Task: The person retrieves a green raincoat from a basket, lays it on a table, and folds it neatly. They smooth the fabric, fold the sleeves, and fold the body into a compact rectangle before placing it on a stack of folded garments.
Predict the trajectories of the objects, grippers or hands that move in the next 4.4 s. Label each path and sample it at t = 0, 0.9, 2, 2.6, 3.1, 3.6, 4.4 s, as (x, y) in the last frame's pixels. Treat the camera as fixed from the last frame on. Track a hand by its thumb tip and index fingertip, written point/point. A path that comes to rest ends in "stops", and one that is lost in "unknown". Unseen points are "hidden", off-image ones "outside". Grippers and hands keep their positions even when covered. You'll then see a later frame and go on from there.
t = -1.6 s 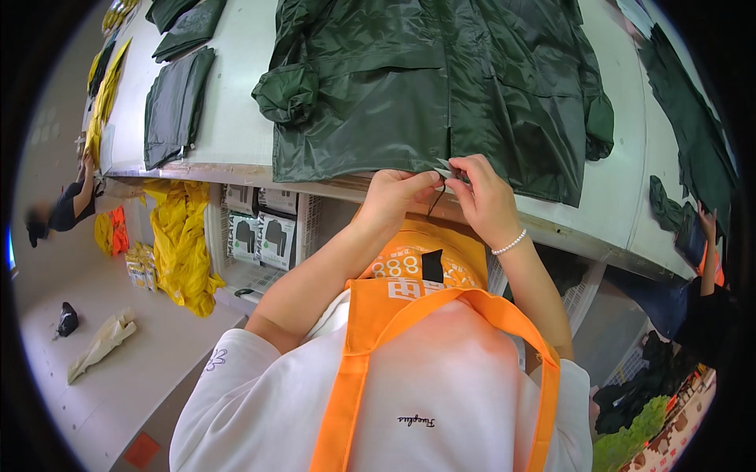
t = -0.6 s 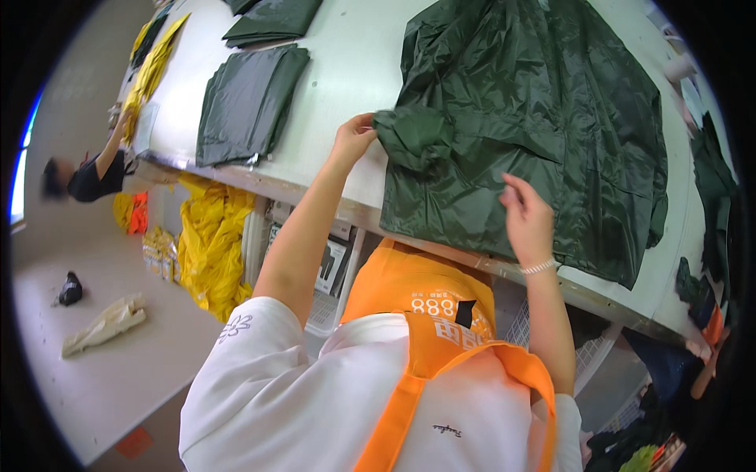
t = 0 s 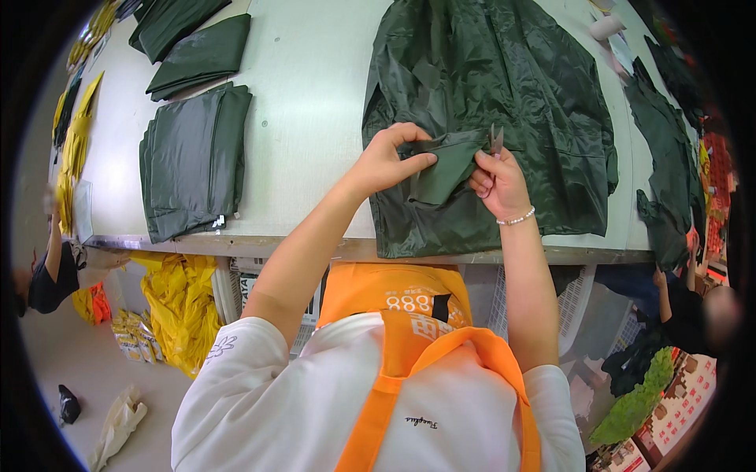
dark green raincoat: (490, 124) (501, 120) (516, 128) (522, 137) (526, 141) (531, 142) (505, 112)
small pink thread snips: (494, 151) (485, 166) (510, 156) (555, 217) (530, 217) (493, 201) (514, 205)
left hand: (425, 162)/(430, 138) (428, 135)/(438, 127) (426, 161)/(408, 173) (386, 185)/(372, 202) (435, 193)/(438, 196) (448, 200)/(450, 209) (196, 208)/(190, 206)
right hand: (479, 152)/(482, 152) (467, 172)/(480, 155) (484, 162)/(494, 159) (539, 197)/(552, 210) (514, 222)/(529, 204) (487, 215)/(499, 196) (499, 206)/(512, 195)

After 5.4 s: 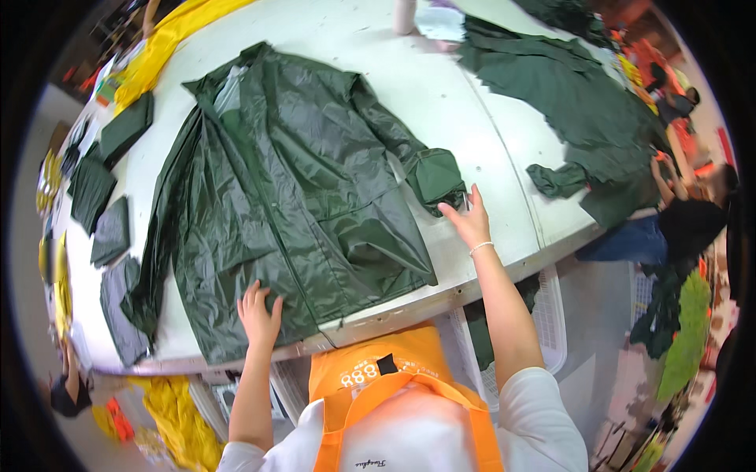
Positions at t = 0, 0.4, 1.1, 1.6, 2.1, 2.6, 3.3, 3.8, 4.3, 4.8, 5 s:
dark green raincoat: (283, 201) (291, 218) (286, 229) (285, 218) (276, 182) (266, 214) (297, 213) (311, 214) (335, 215) stops
small pink thread snips: (467, 203) (481, 183) (427, 286) (467, 219) (425, 211) (471, 223) (526, 238) (510, 256) (489, 245) (469, 252) (469, 255)
left hand: (282, 301)/(268, 286) (326, 287)/(306, 268) (382, 221)/(364, 186) (368, 218)/(366, 207) (334, 173)/(345, 173) (333, 171)/(325, 166) (404, 231)/(395, 226) (438, 238)/(440, 225) (435, 256)/(443, 249) (436, 263)/(446, 257) (438, 265)/(446, 260)
right hand: (447, 207)/(474, 187) (467, 186)/(482, 169) (422, 242)/(418, 247) (438, 230)/(432, 199) (398, 250)/(413, 214) (385, 240)/(412, 238) (511, 225)/(525, 231) (488, 250)/(505, 252) (482, 256)/(478, 232) (476, 260)/(472, 248) (474, 263)/(469, 250)

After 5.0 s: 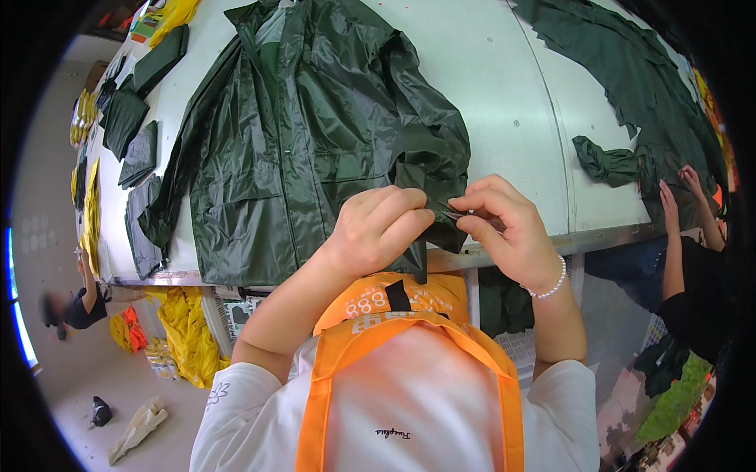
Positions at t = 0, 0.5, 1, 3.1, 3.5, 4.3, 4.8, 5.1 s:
dark green raincoat: (301, 142) (307, 143) (306, 162) (293, 157) (288, 170) (298, 164) stops
small pink thread snips: (463, 215) (496, 211) (581, 172) (568, 193) stops
left hand: (419, 217)/(423, 214) (422, 217)/(425, 215) (300, 262)/(290, 258) (318, 246)/(318, 250) (314, 241)/(321, 254) (333, 243)/(328, 256) (305, 249)/(311, 253) (314, 253)/(319, 257)
right hand: (463, 224)/(459, 208) (474, 206)/(474, 194) (575, 170)/(583, 163) (349, 241)/(359, 247) (319, 256)/(322, 244) (334, 259)/(337, 262) (330, 261)/(331, 262) (321, 261)/(322, 261)

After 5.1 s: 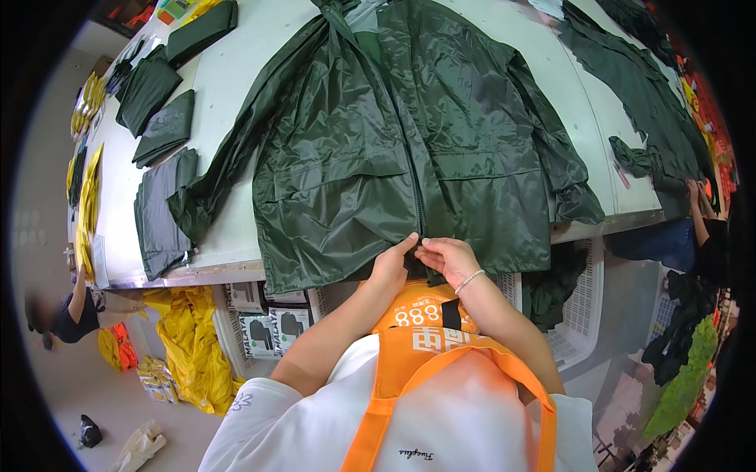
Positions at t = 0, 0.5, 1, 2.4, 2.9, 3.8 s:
dark green raincoat: (404, 142) (408, 143) (406, 157) (403, 174) (410, 164) (411, 155)
small pink thread snips: (622, 177) (622, 177) (622, 177) hidden (425, 170) (411, 175)
left hand: (412, 235)/(415, 239) (420, 246)/(410, 253) (424, 267)/(420, 282) (418, 203)/(419, 198) (401, 172)/(398, 173) (400, 161)/(396, 174)
right hand: (426, 241)/(424, 242) (427, 243)/(428, 243) (418, 182)/(423, 180) (509, 153)/(504, 155) (423, 179)/(427, 176) (412, 173)/(414, 179)

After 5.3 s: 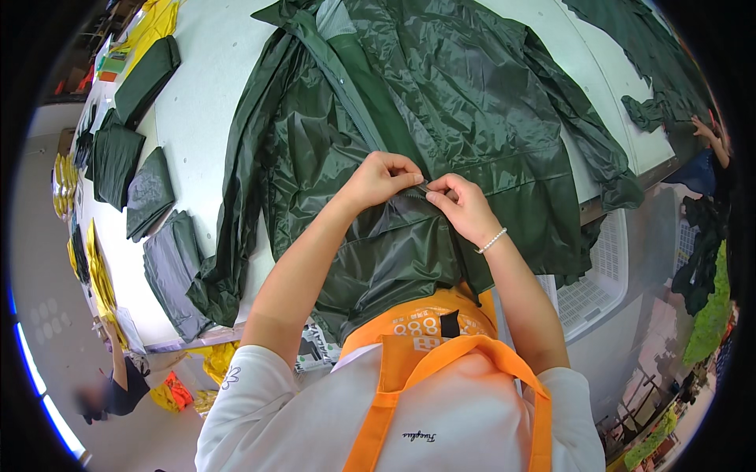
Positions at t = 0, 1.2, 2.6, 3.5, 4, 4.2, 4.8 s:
dark green raincoat: (413, 159) (409, 157) (415, 144) (413, 157) (413, 156) (419, 159) (420, 161)
small pink thread snips: (431, 190) (615, 92) (619, 104) stops
left hand: (418, 180)/(417, 180) (371, 381)/(365, 382) unknown
right hand: (429, 198)/(431, 192) (609, 89)/(613, 89) (445, 210)/(443, 201) (456, 221)/(456, 217) (458, 224)/(456, 218) (468, 217)/(466, 212) (458, 222)/(455, 214)

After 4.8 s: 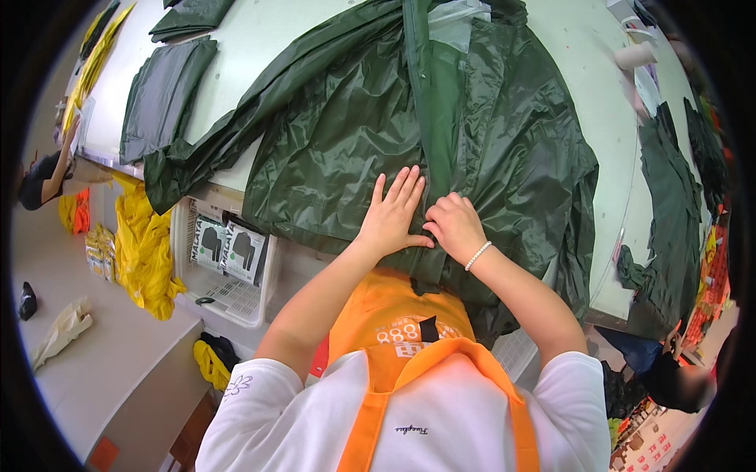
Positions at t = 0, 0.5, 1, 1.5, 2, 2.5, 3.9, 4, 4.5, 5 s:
dark green raincoat: (431, 159) (431, 169) (430, 166) (425, 156) (425, 159) (424, 148) (414, 130) (418, 126) stops
left hand: (433, 244)/(420, 178) (424, 287)/(415, 230) (436, 93)/(420, 73) (446, 47)/(431, 55) (440, 31)/(441, 50) (428, 121)/(403, 120) (323, 86)/(308, 55) (338, 58)/(325, 29) (427, 154)/(401, 144) (425, 148)/(409, 156)
right hand: (430, 228)/(433, 220) (470, 65)/(469, 65) (471, 51)/(474, 51) (453, 55)/(455, 53) (443, 49)/(448, 51) (432, 115)/(442, 112) (502, 144)/(526, 126) (512, 117)/(534, 103) (434, 166)/(440, 164) (424, 162)/(429, 161)

